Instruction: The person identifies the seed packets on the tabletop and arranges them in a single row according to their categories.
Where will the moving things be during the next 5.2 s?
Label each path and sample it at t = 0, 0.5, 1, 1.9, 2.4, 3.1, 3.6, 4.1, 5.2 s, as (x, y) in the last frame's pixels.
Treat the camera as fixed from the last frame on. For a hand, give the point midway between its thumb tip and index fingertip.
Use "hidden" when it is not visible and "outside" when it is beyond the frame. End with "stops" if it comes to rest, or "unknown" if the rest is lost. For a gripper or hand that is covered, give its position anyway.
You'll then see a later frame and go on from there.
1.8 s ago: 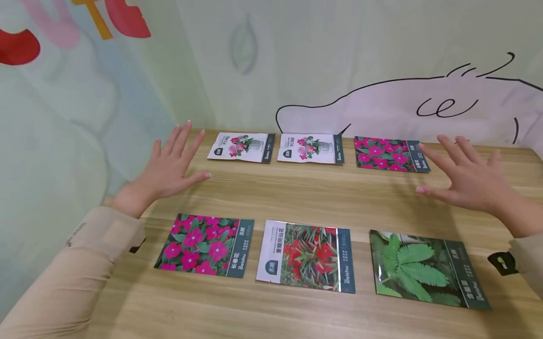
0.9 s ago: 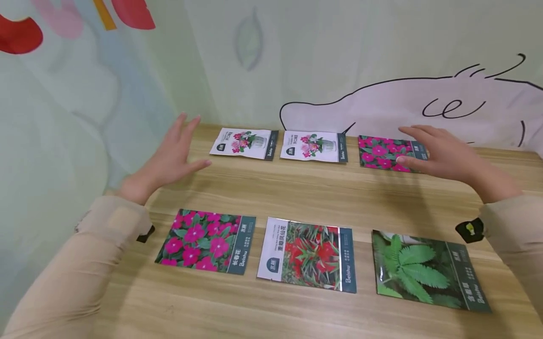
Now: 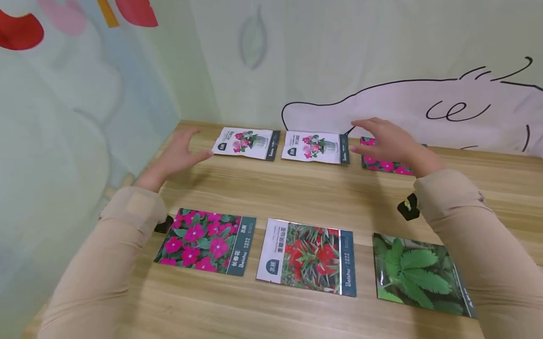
white seed packet with potted flowers: (245, 143) (245, 143) (245, 143) (246, 142) (247, 143) (239, 143) (247, 137) (247, 124) (248, 142)
left hand: (198, 141) (200, 140) (200, 138) (213, 138) (213, 136) (205, 140) (211, 135) unknown
right hand: (339, 138) (322, 135) (293, 135) (264, 135) (262, 133) (260, 138) (268, 132) (267, 132) (257, 150)

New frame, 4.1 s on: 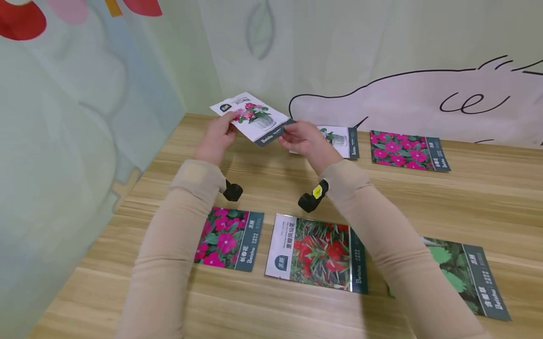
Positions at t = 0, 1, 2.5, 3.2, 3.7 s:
white seed packet with potted flowers: (253, 118) (254, 136) (221, 161) stops
right hand: (274, 126) (263, 145) (233, 168) (234, 169) (263, 146)

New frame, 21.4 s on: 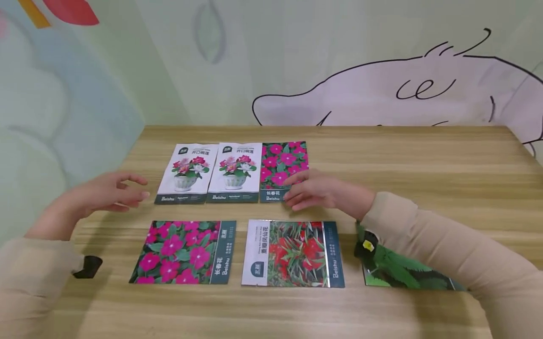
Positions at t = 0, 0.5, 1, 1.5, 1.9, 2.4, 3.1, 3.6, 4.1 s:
pink periwinkle seed packet: (184, 252) (184, 252) (184, 252) (184, 252) (181, 252) (178, 249) (196, 244) (209, 243) hidden
left hand: (142, 188) (136, 208) (137, 217) (140, 221) (145, 222) (148, 220) (178, 200) (193, 195) unknown
right hand: (274, 189) (248, 211) (237, 223) (230, 231) (224, 231) (223, 231) (221, 237) (222, 226) unknown

